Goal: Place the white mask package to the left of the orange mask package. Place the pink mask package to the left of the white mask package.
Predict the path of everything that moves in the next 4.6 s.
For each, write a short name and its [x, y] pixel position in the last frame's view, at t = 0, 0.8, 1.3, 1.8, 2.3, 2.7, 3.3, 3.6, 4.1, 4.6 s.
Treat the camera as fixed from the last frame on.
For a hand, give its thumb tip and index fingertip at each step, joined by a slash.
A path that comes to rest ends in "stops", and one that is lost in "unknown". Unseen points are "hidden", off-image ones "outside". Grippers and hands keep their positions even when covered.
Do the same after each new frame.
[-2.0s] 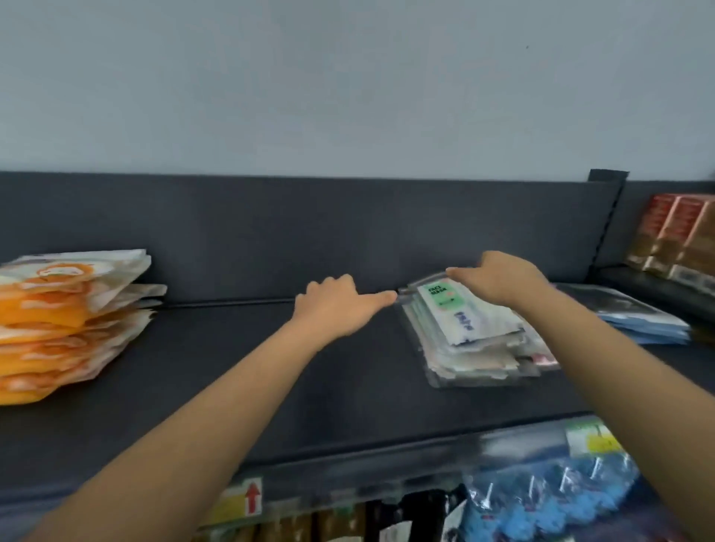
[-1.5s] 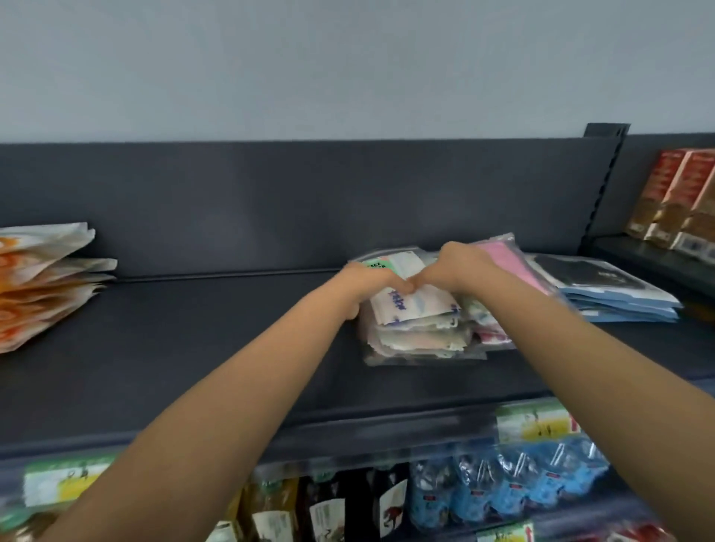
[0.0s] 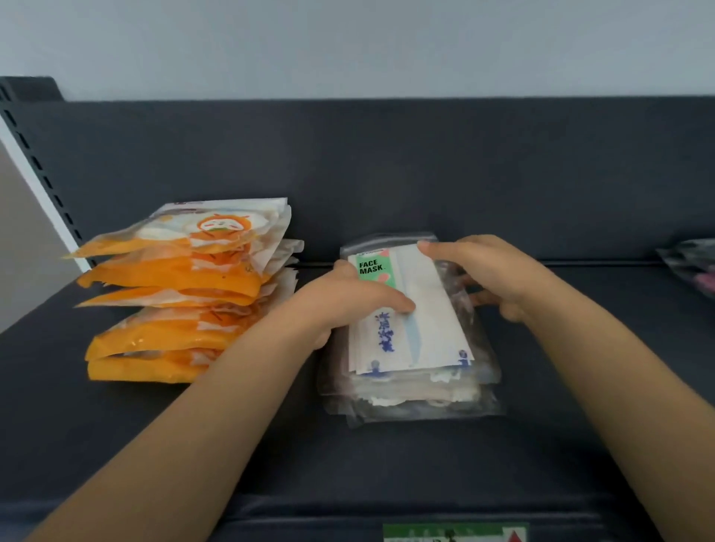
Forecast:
stack of white mask packages: [409, 330] [386, 324] [387, 324] [355, 307] stops
stack of pink and green mask packages: [698, 266] [698, 266] [698, 266] [698, 266] [684, 308] [657, 306] [651, 301] [618, 298] [516, 301] [535, 304]
left hand: [416, 299]/[368, 276] [418, 308]/[365, 273] [410, 282]/[352, 242] [560, 275]/[491, 219] outside outside outside outside [651, 303]/[582, 290] [653, 306]/[581, 289]
right hand: [418, 247]/[425, 268] [398, 265]/[394, 273] [386, 262]/[395, 274] [628, 248]/[654, 230] outside outside outside outside [629, 297]/[604, 271] [588, 289]/[578, 269]

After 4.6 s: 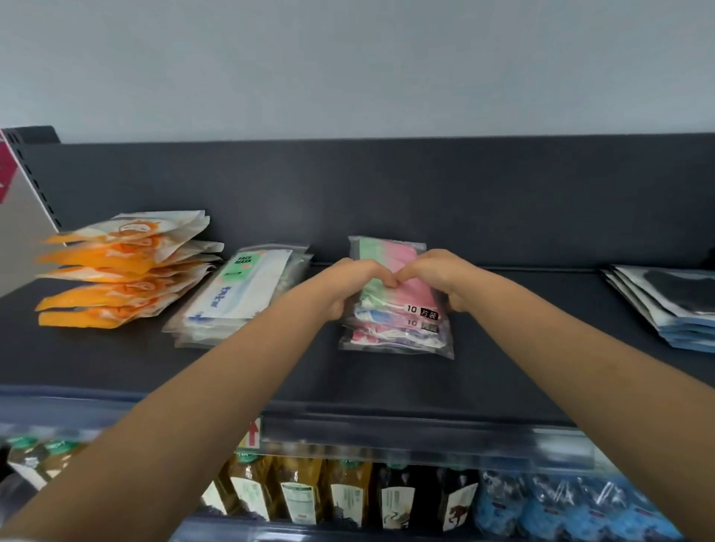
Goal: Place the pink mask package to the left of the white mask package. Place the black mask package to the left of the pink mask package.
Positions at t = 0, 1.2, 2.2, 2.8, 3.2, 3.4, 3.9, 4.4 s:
stack of pink and green mask packages: [397, 297] [460, 297] stops
stack of black mask packages: [673, 304] [673, 304] [707, 305] [583, 300] [581, 301] [584, 301] [618, 222] [603, 235]
left hand: [405, 290]/[391, 281] [485, 275]/[447, 257] [704, 303]/[672, 301] [561, 287]/[534, 285] [569, 283]/[520, 275] [556, 284]/[544, 276] [565, 249]/[535, 192] [569, 274]/[535, 237]
right hand: [389, 280]/[409, 268] [542, 297]/[558, 288] outside [634, 279]/[625, 281] [605, 269]/[590, 277] [613, 284]/[606, 281] [651, 242]/[657, 208] [612, 267]/[632, 227]

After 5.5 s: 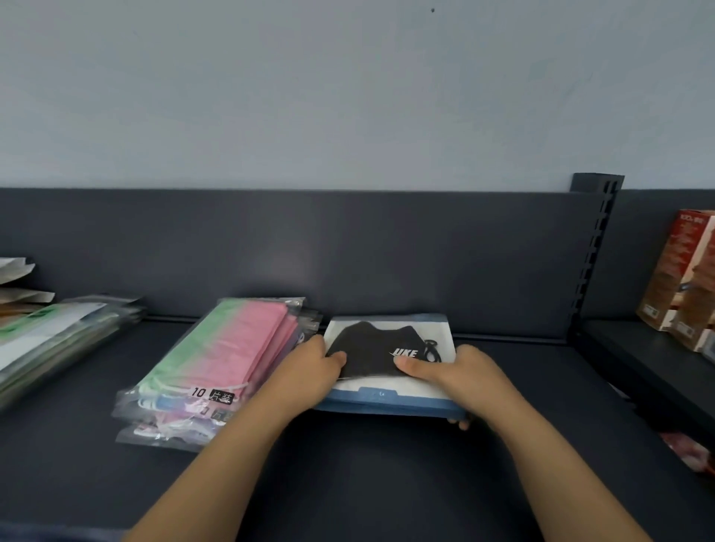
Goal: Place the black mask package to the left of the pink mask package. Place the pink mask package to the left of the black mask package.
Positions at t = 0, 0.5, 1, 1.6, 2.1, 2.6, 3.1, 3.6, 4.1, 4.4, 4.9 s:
stack of pink and green mask packages: [218, 367] [218, 367] [223, 373] [228, 350] [211, 299] [212, 293] [221, 293] [223, 314] [251, 364] stops
stack of black mask packages: [387, 363] [374, 371] stops
left hand: [342, 349]/[333, 354] [331, 310]/[323, 281] [232, 342]/[214, 344] [209, 337]/[223, 325] [198, 331]/[199, 268] [196, 311]/[178, 247] [201, 321]/[207, 269] [201, 301]/[203, 255] [229, 334]/[232, 331] [229, 331]/[231, 329] [233, 330]/[228, 307]
right hand: [392, 357]/[427, 374] [409, 313]/[430, 311] [234, 330]/[245, 336] [228, 330]/[283, 288] [183, 320]/[252, 257] [180, 319]/[249, 253] [179, 339]/[246, 278] [203, 313]/[257, 290] [251, 338]/[278, 328] [233, 331]/[269, 318] [235, 333]/[263, 329]

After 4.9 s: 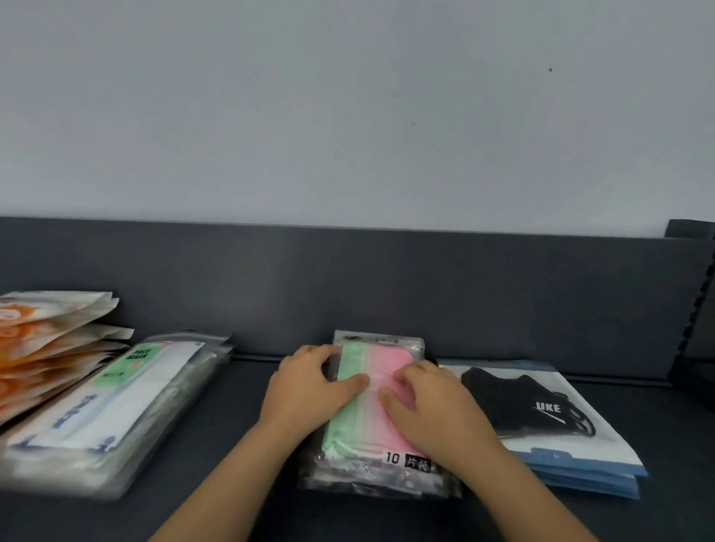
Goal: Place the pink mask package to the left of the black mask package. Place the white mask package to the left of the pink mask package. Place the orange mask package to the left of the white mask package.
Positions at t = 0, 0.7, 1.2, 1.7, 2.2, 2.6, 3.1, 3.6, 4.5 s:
stack of white mask packages: [115, 406] [115, 406] [106, 407] [93, 357] [65, 334] [84, 362] [124, 412] [46, 415] [46, 415]
stack of pink and green mask packages: [377, 411] [411, 385] stops
stack of orange mask packages: [47, 346] [47, 346] [47, 346] [47, 346] [47, 346] [47, 346] [47, 346] [47, 346] [45, 325]
left hand: [369, 375]/[346, 349] [129, 393]/[97, 386] [106, 391]/[103, 386] [92, 378]/[108, 307] [80, 383]/[72, 284] [101, 372]/[108, 313] [123, 379]/[131, 347] outside outside
right hand: [380, 381]/[392, 373] [235, 395]/[275, 364] [120, 381]/[165, 390] [104, 336]/[176, 327] [58, 339]/[156, 306] [103, 334]/[151, 328] [135, 366]/[214, 372] [7, 277]/[51, 326] outside/[33, 287]

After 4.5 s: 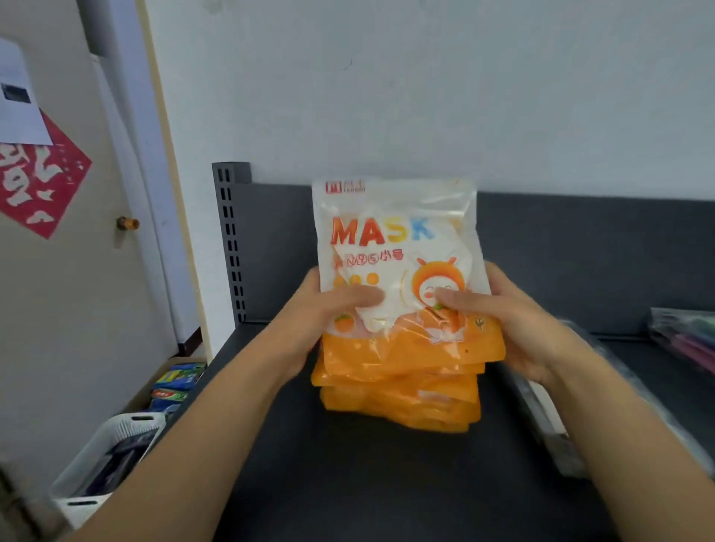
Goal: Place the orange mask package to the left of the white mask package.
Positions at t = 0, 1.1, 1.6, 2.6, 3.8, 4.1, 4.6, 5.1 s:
stack of orange mask packages: [402, 304] [400, 295] [402, 344] [403, 366] [407, 346] [400, 344] stops
left hand: [384, 303]/[369, 271] [387, 357]/[376, 285] [398, 299]/[393, 305] [398, 435]/[437, 302] [416, 403]/[398, 272] [342, 277]/[373, 306] [340, 293]/[371, 310] [344, 294]/[370, 307]
right hand: [432, 302]/[440, 264] [417, 350]/[427, 273] [425, 311]/[411, 327] [416, 382]/[394, 306] [414, 316]/[423, 274] [465, 266]/[436, 309] [442, 293]/[425, 311] [456, 277]/[418, 309]

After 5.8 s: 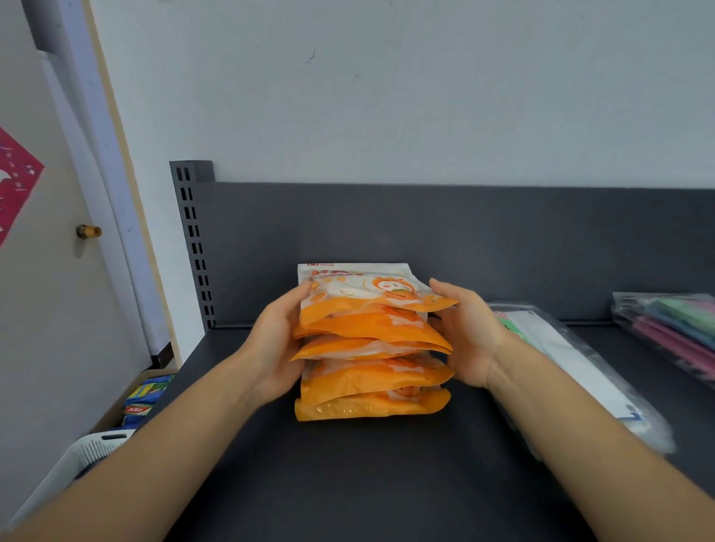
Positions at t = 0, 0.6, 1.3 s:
right hand: [426, 283]/[397, 304] [434, 285]/[407, 301] [440, 279]/[416, 301]

